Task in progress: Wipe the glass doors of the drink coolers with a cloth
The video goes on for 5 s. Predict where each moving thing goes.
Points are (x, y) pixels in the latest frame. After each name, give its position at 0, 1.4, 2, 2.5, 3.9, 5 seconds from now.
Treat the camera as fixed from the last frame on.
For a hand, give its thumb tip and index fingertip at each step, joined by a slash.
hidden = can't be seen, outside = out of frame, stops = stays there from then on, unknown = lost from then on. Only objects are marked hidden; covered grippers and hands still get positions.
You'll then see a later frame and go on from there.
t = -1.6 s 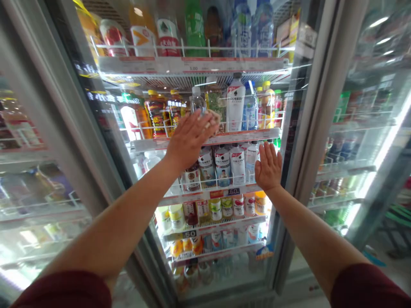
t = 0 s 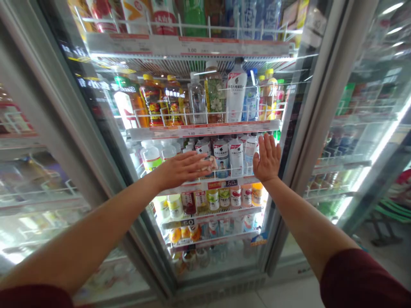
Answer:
crumpled beige patterned cloth: (208, 163) (170, 149) (182, 142) (186, 145) (210, 98) (195, 124)
left hand: (192, 166)/(209, 169) (160, 163)/(176, 158) (175, 153)/(190, 151) (182, 154)/(180, 133) (152, 141)/(133, 114) (151, 141)/(132, 115)
right hand: (256, 154)/(258, 136) (256, 154)/(259, 136) (245, 149)/(248, 129) (200, 147)/(180, 144) (219, 112)/(209, 94) (207, 137)/(192, 125)

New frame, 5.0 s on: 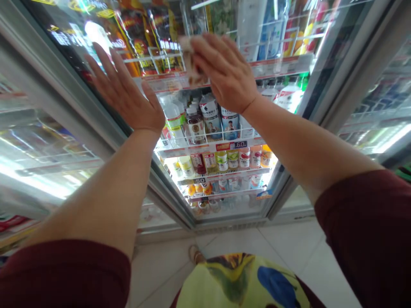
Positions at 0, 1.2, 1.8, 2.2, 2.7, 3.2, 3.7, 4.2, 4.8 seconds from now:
crumpled beige patterned cloth: (193, 60) (193, 97) (205, 62) (208, 58) (193, 95) (187, 63) (210, 12) (190, 75) (211, 32)
left hand: (142, 90)/(110, 52) (147, 82)/(113, 53) (147, 85)/(112, 51) (155, 82)/(112, 53) (147, 85)/(113, 52) (148, 88)/(112, 52) (148, 84)/(113, 52) (147, 82)/(113, 51) (143, 87)/(113, 52)
right hand: (210, 82)/(189, 63) (206, 96)/(184, 87) (222, 73)/(202, 58) (227, 68)/(200, 54) (211, 90)/(190, 85) (207, 77)/(182, 69) (220, 62)/(195, 27) (211, 84)/(184, 66) (211, 69)/(190, 46)

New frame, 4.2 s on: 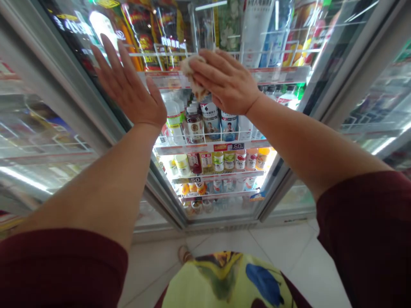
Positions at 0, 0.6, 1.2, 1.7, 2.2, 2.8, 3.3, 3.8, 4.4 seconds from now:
crumpled beige patterned cloth: (195, 75) (218, 37) (194, 90) (199, 102) (215, 74) (207, 64) (188, 48) (206, 42) (200, 145)
left hand: (151, 78)/(118, 44) (146, 83)/(118, 46) (147, 82)/(118, 45) (150, 83)/(117, 45) (147, 83)/(118, 43) (152, 82)/(120, 46) (152, 84)/(131, 49) (157, 130)/(149, 105) (162, 140)/(153, 119)
right hand: (214, 86)/(190, 66) (215, 72)/(197, 48) (203, 99)/(183, 90) (215, 94)/(194, 87) (227, 88)/(210, 73) (219, 88)/(199, 69) (198, 74)/(180, 46) (211, 83)/(200, 55) (215, 142)/(195, 135)

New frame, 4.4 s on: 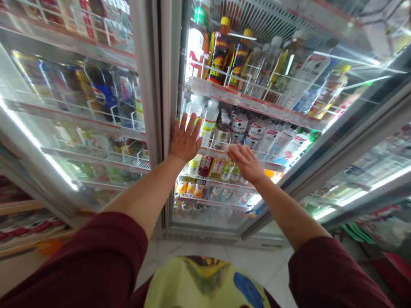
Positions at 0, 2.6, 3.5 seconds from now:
crumpled beige patterned cloth: (231, 153) (82, 75) hidden
left hand: (200, 139)/(201, 120) (6, 108)/(9, 82) unknown
right hand: (244, 155)/(232, 144) (96, 106)/(65, 80) unknown

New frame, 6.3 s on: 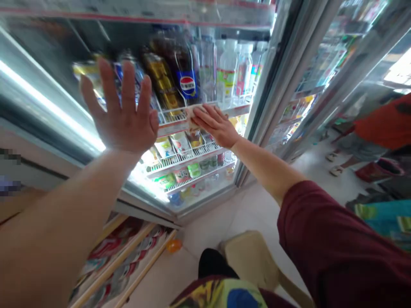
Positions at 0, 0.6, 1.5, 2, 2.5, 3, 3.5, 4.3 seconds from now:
crumpled beige patterned cloth: (194, 119) (201, 73) (219, 107) (217, 148) (229, 142) (233, 126) (233, 132) (231, 135)
left hand: (161, 114)/(143, 77) (156, 114)/(148, 82) (145, 121)/(140, 85) unknown
right hand: (211, 119)/(196, 113) (216, 89)/(200, 70) (224, 124)/(213, 112) (227, 150)/(218, 145) (235, 145)/(236, 143) (233, 138)/(227, 128) (232, 142)/(230, 133) (231, 145)/(227, 138)

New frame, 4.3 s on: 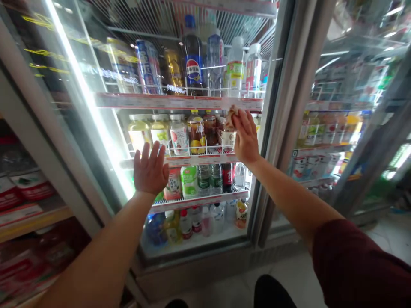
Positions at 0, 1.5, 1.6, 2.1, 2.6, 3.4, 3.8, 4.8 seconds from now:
crumpled beige patterned cloth: (232, 118) (184, 154) (181, 150) (190, 139) (171, 128) (140, 170) (143, 170) (159, 144)
left hand: (168, 164)/(164, 145) (170, 164)/(164, 145) (174, 167)/(166, 147) (202, 153)/(198, 138) (187, 147)/(182, 132) (162, 180)/(150, 161) (159, 179)/(149, 159) (171, 157)/(167, 140)
right hand: (235, 137)/(227, 119) (193, 164)/(180, 150) (191, 163)/(182, 144) (233, 158)/(229, 143) stops

